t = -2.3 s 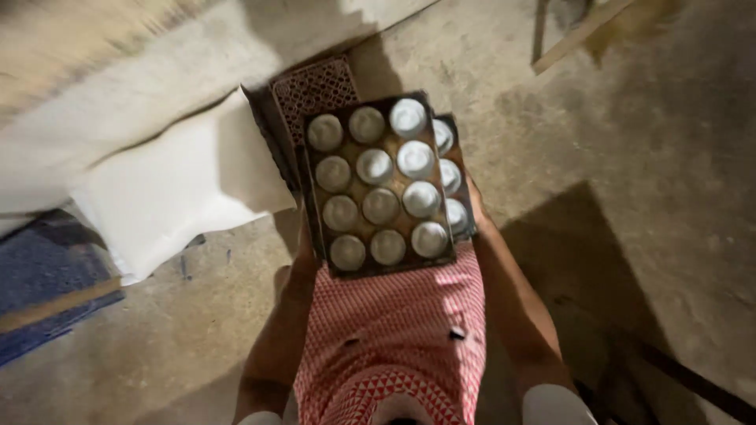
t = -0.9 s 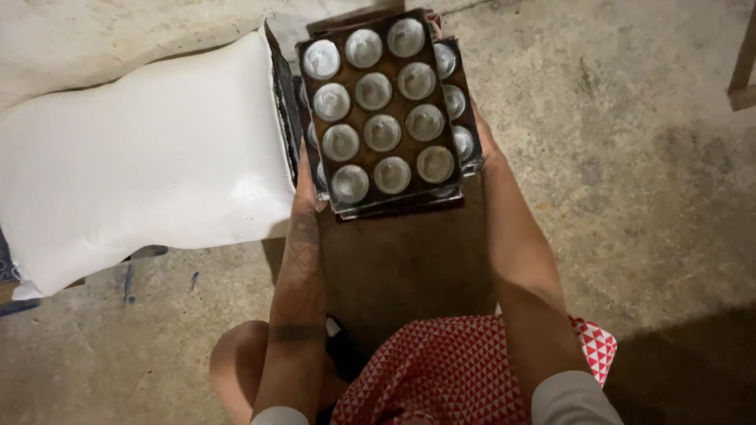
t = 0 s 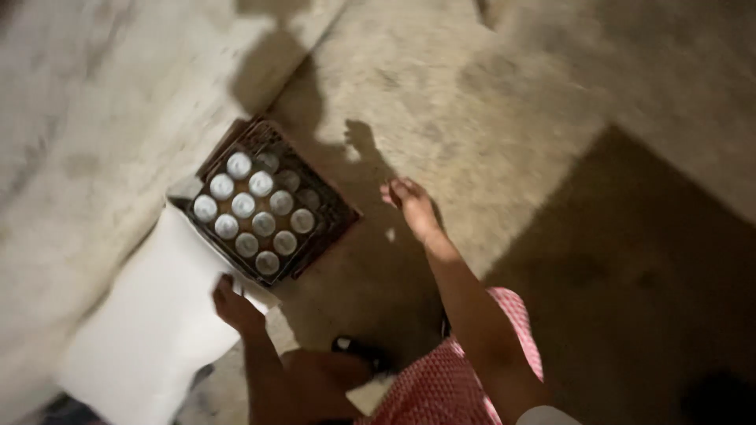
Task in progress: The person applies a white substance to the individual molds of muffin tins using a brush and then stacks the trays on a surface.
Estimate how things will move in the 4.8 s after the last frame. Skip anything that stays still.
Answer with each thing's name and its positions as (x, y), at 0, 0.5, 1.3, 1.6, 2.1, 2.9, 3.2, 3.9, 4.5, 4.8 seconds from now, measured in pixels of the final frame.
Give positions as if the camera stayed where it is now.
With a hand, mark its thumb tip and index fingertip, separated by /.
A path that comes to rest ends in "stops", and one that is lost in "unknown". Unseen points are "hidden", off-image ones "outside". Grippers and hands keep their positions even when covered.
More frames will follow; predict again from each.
left hand: (221, 282)/(224, 274) (384, 302)/(382, 294) (515, 290)/(521, 266) outside/(636, 408) outside outside outside outside outside outside
right hand: (397, 182)/(389, 187) (495, 300)/(497, 296) outside outside outside outside outside outside outside outside

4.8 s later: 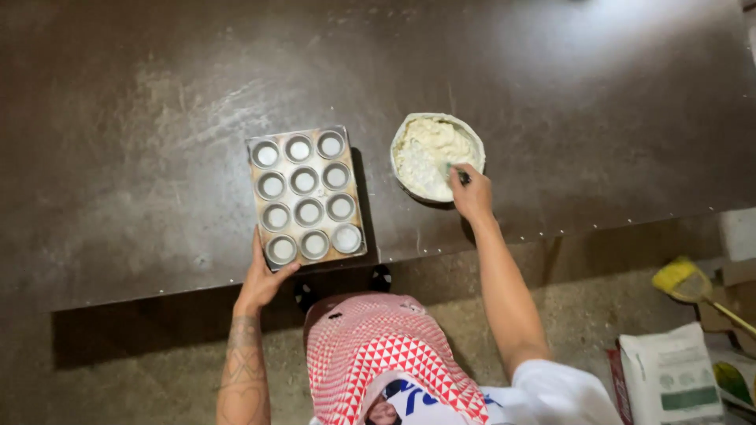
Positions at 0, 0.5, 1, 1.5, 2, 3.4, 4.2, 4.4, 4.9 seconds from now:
green-handled brush: (455, 174) (343, 245) (326, 225) (456, 174) (416, 164) (402, 168) (301, 197) (338, 199) (407, 166)
left hand: (298, 266)/(257, 225) (310, 253)/(262, 220) (312, 251)/(267, 215) (304, 257)/(260, 221) (289, 260)/(249, 226) (287, 265)/(234, 226) (292, 265)/(238, 226) (297, 262)/(245, 222) (292, 267)/(240, 227)
right hand: (453, 172)/(457, 171) (390, 262)/(370, 245) (351, 204)/(346, 213) (469, 176)/(470, 174) (438, 158)/(435, 161) (432, 170)/(435, 166) (325, 186)/(342, 197) (394, 190)/(375, 193) (426, 168)/(432, 162)

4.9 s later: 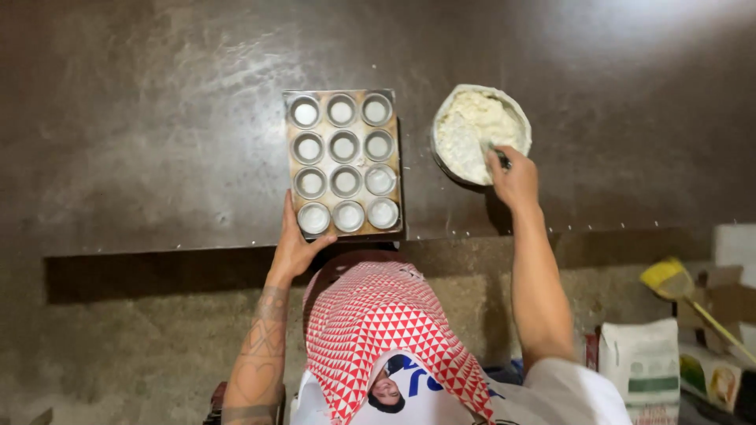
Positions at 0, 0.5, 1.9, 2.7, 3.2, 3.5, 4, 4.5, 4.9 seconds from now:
green-handled brush: (494, 153) (361, 193) (338, 199) (510, 164) (498, 161) (409, 166) (420, 144) (484, 140) (487, 151)
right hand: (488, 155)/(493, 150) (387, 212)/(365, 204) (372, 218)/(339, 210) (518, 158)/(516, 165) (498, 160)/(501, 159) (423, 194)/(412, 177) (455, 146)/(432, 142) (488, 142)/(491, 135) (494, 151)/(493, 150)

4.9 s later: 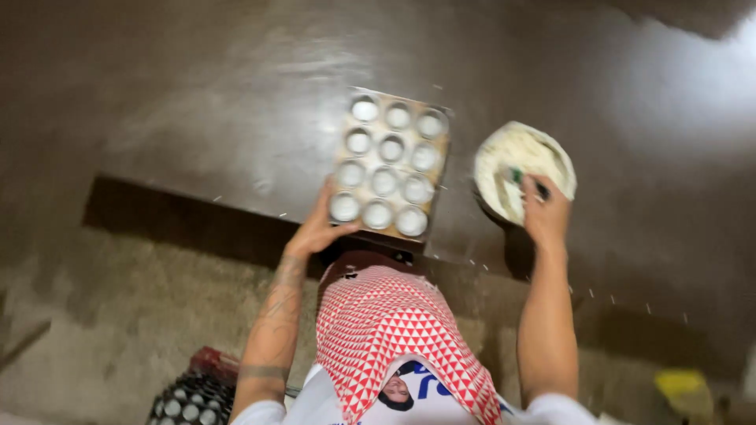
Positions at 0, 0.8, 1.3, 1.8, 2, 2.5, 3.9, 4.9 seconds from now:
green-handled brush: (520, 178) (431, 182) (407, 163) (522, 201) (535, 194) (514, 176) (516, 159) (491, 146)
left hand: (358, 228)/(328, 176) (384, 236)/(353, 183) (370, 232)/(339, 178) (367, 236)/(336, 180) (364, 232)/(331, 176) (359, 236)/(325, 181) (361, 232)/(328, 176) (371, 234)/(336, 180)
right hand: (527, 179)/(525, 178) (440, 203)/(440, 184) (420, 178)/(407, 167) (536, 205)/(528, 197) (543, 198)/(545, 197) (521, 182)/(517, 179) (522, 158)/(522, 158) (520, 161)/(500, 152)

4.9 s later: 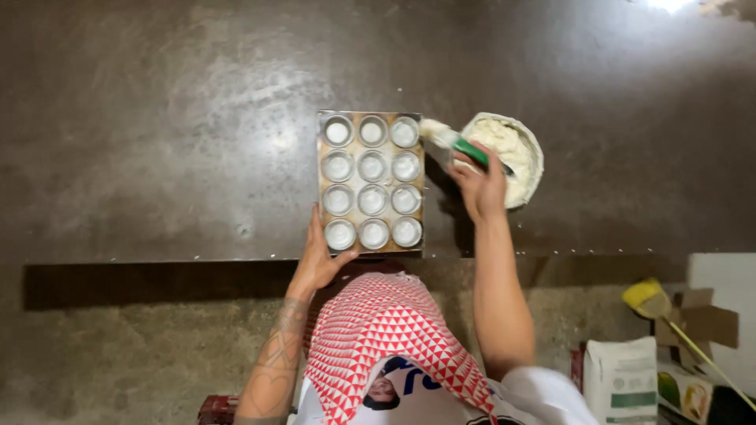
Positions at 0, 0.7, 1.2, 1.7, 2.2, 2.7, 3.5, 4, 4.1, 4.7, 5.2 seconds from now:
silver twelve-cup muffin tin: (372, 182) (372, 182) (372, 182) (372, 182) (372, 182) (372, 182) (372, 182) (372, 203) (369, 200) (194, 174) (173, 172)
green-handled brush: (463, 146) (493, 160) (377, 110) (519, 159) (484, 159) (331, 124) (417, 231) (422, 235) (426, 233) (469, 221) (490, 231)
left hand: (357, 254)/(312, 204) (356, 254)/(311, 204) (356, 254)/(309, 203) (353, 256)/(308, 205) (352, 260)/(306, 209) (361, 261)/(315, 210) (351, 271)/(313, 238) (321, 258)/(318, 246) (320, 255)/(319, 240) (139, 233)/(139, 222) (342, 246)/(297, 212)
right hand: (494, 158)/(473, 150) (499, 165)/(498, 160) (370, 96)/(374, 106) (531, 158)/(524, 159) (503, 161)/(495, 159) (326, 120)/(338, 119) (447, 230)/(425, 226) (453, 236)/(430, 228) (460, 238)/(436, 228) (501, 234)/(478, 220) (508, 236)/(499, 231)

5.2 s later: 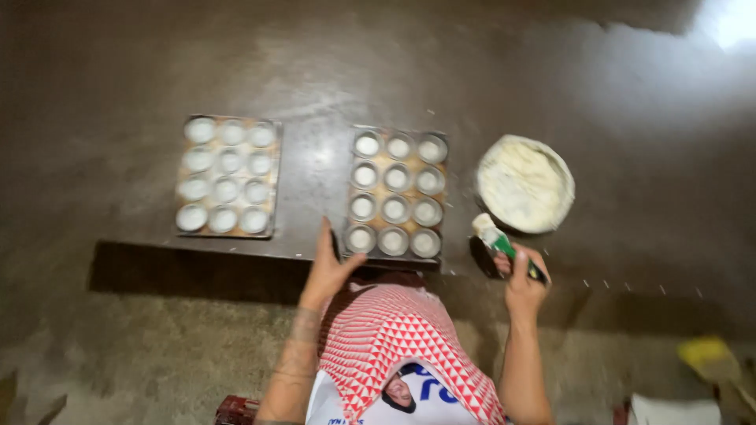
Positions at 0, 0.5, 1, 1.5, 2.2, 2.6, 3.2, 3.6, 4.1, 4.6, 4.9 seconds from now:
green-handled brush: (504, 246) (527, 203) (434, 252) (455, 242) (504, 208) (386, 245) (510, 213) (502, 172) (354, 238) (448, 223) (514, 180)
right hand: (522, 251)/(514, 246) (533, 195)/(534, 199) (463, 280)/(436, 258) (489, 246)/(464, 241) (511, 211)/(508, 209) (399, 266)/(390, 257) (525, 218)/(521, 216) (505, 173)/(505, 173) (372, 257)/(355, 252) (475, 232)/(464, 223) (521, 183)/(522, 180)

